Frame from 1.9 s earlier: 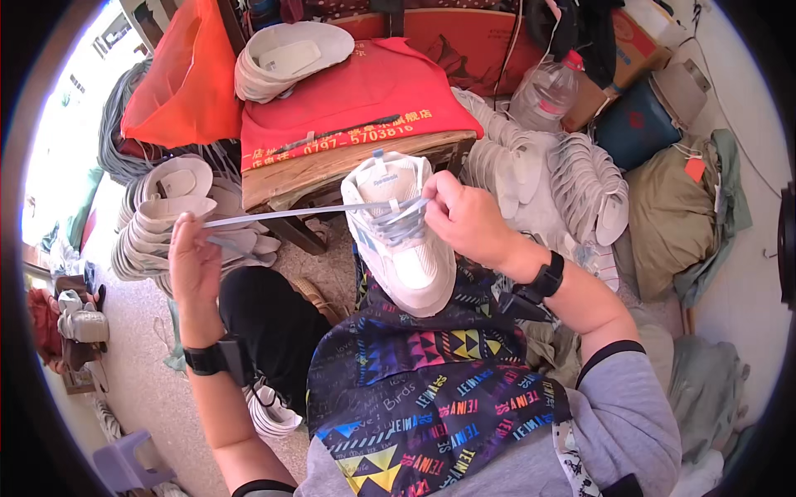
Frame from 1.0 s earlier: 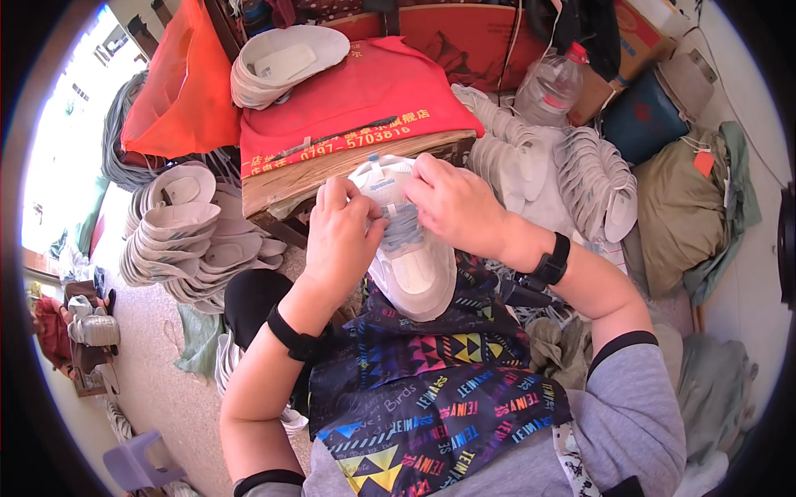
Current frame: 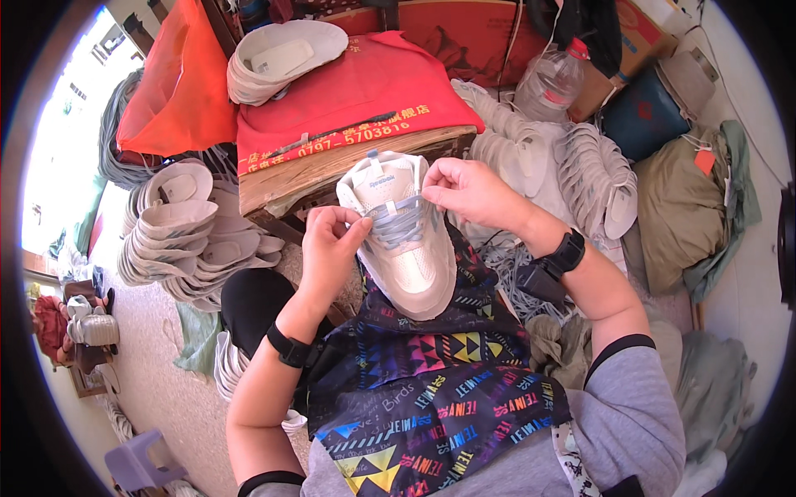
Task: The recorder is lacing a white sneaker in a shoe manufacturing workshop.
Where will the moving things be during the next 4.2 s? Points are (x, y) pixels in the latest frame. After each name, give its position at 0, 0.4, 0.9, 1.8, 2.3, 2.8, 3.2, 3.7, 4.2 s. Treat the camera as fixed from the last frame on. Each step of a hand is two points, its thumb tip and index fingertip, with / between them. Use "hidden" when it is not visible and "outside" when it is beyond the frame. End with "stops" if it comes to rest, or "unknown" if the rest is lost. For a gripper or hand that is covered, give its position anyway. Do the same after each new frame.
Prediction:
light blue shoelace: (396, 221) (393, 221) (401, 221) (393, 224) (396, 225) (394, 225) (394, 225) (393, 224) (382, 233)
left hand: (360, 223)/(348, 216) (322, 234)/(324, 233) (237, 254)/(241, 248) (326, 220)/(335, 211) (356, 228)/(365, 241) (358, 225)/(354, 240) (352, 231)/(353, 209) (362, 214)/(360, 216) (356, 150)/(378, 160)
right hand: (426, 193)/(432, 193) (456, 186)/(454, 182) (570, 162)/(561, 158) (434, 203)/(435, 206) (429, 201)/(442, 203) (441, 203)/(437, 197) (434, 199)/(416, 179) (422, 201)/(421, 190) (367, 124)/(366, 123)

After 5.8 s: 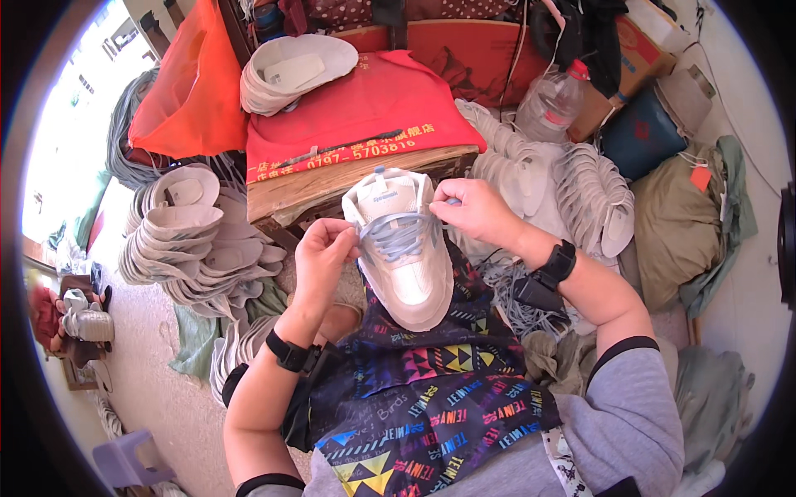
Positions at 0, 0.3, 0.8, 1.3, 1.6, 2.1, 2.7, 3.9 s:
left hand: (348, 229)/(349, 229) (354, 227)/(354, 219) (356, 231)/(354, 220) (364, 217)/(359, 217) (353, 231)/(360, 219) (370, 224)/(363, 222) (330, 136)/(348, 129) (277, 217)/(279, 203)
right hand: (433, 209)/(437, 211) (433, 207)/(438, 202) (430, 213)/(431, 199) (411, 197)/(418, 195) (418, 208)/(425, 201) (416, 202)/(420, 197) (362, 165)/(369, 148) (435, 181)/(434, 189)

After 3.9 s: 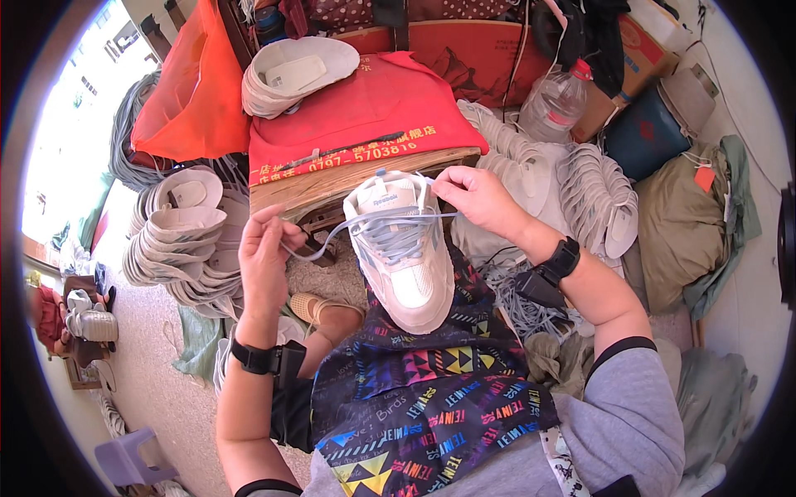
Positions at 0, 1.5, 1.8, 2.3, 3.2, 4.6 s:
light blue shoelace: (396, 232) (395, 235) (395, 234) (397, 233) (393, 229) (410, 221)
left hand: (278, 221)/(280, 207) (346, 228)/(356, 201) (350, 216)/(358, 195) (344, 232)/(350, 220) (365, 223)/(353, 207) (285, 322)/(283, 324)
right hand: (435, 184)/(435, 191) (438, 206)/(437, 202) (433, 198)/(426, 182) (418, 204)/(422, 196) (411, 196)/(416, 182) (430, 170)/(418, 184)

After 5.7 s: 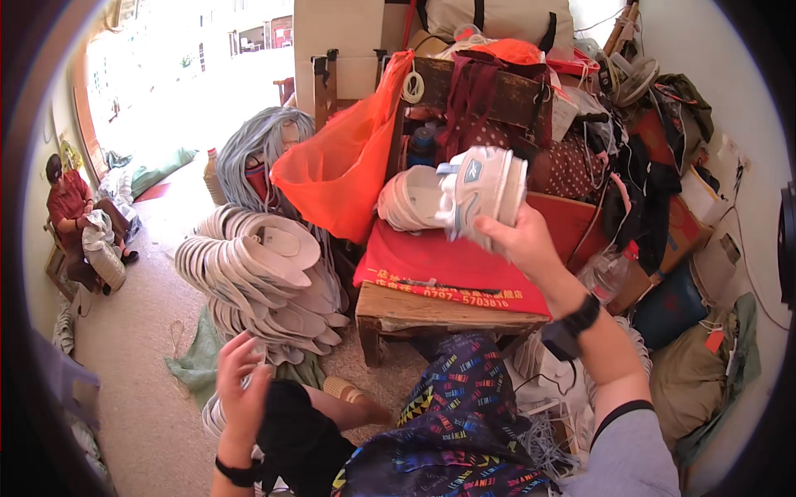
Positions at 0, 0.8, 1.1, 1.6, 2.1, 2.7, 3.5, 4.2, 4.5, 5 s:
white sneaker upper with blue stripes: (473, 196) (397, 206) stops
white sneaker upper with blue stripes: hidden hidden hidden (237, 450) (295, 286) (498, 357) (476, 383) (464, 380) stops
white sneaker upper with blue stripes: hidden (288, 467) (288, 467) (258, 455) (243, 355) (420, 400) (449, 384) stops
left hand: (266, 374)/(254, 347) (275, 475)/(273, 475) (270, 485)/(251, 488) (241, 477)/(232, 466) (203, 356)/(200, 330) (369, 356)/(375, 334) (471, 378)/(466, 336) (454, 375)/(448, 332) stops
right hand: (480, 220)/(476, 200) (464, 222)/(464, 210) (470, 251)/(468, 241) (460, 279)/(452, 267) (407, 322)/(394, 311) (528, 309)/(500, 312) (485, 356)/(493, 337) (523, 424)/(526, 420) (529, 424)/(532, 421) (538, 429)/(544, 424)

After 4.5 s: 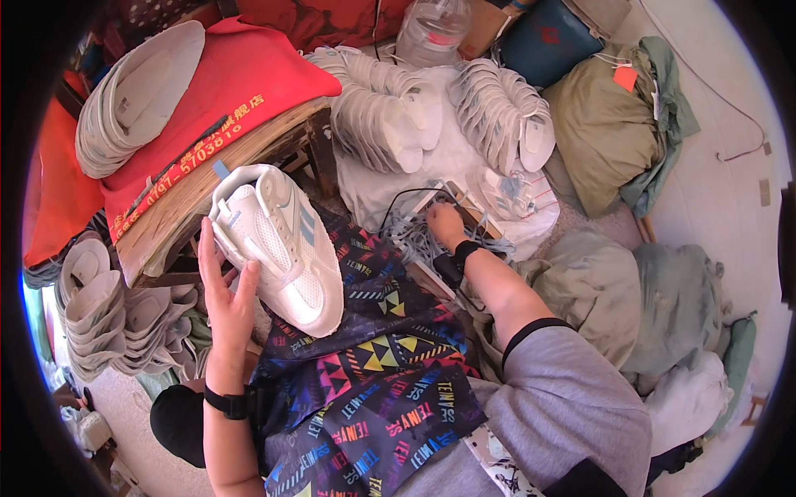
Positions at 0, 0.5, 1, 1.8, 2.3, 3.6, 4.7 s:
light blue shoelace: hidden hidden hidden (298, 246) (310, 246) (289, 281) (297, 264)
left hand: (252, 263)/(209, 222) (253, 264)/(209, 222) (253, 265)/(208, 223) (267, 310)/(288, 316) (195, 356)/(219, 363) (284, 292)/(302, 303) (285, 283)/(289, 260)
right hand: (428, 219)/(429, 214) (443, 220)/(447, 210) (428, 205)/(443, 192) (371, 142)/(348, 139) (526, 110)/(526, 105) (306, 280)/(294, 271) (305, 247)/(310, 237)

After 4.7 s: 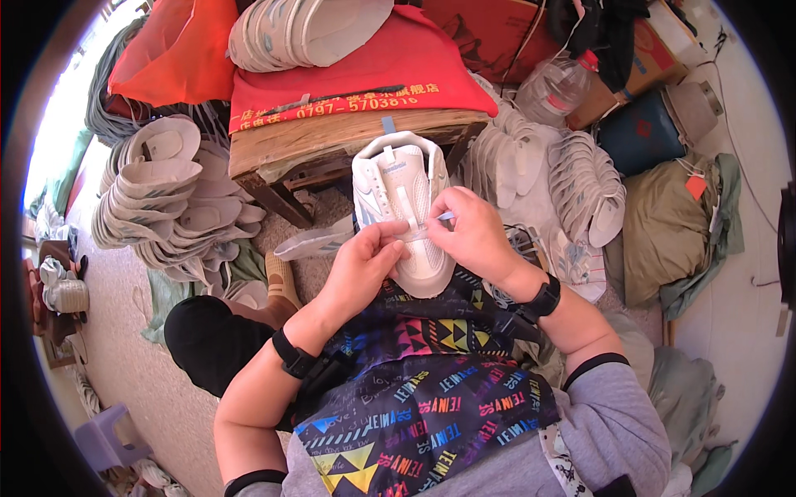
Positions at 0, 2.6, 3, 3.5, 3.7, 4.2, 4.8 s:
white sneaker upper with blue stripes: (404, 211) (402, 213) (402, 213) (402, 213) (402, 213) (402, 213) (407, 227)
light blue shoelace: (417, 232) (397, 231) (405, 228) stops
left hand: (400, 243)/(406, 227) (118, 288)/(118, 275) (335, 213)/(341, 212) (386, 237)/(384, 248) (385, 239)/(382, 252) (384, 232)/(389, 244) (381, 236)/(391, 211)
right hand: (432, 222)/(439, 215) (664, 267)/(661, 267) (493, 202)/(487, 193) (437, 228)/(441, 229) (437, 226)/(442, 228) (433, 227)/(441, 231) (433, 227)/(424, 212)

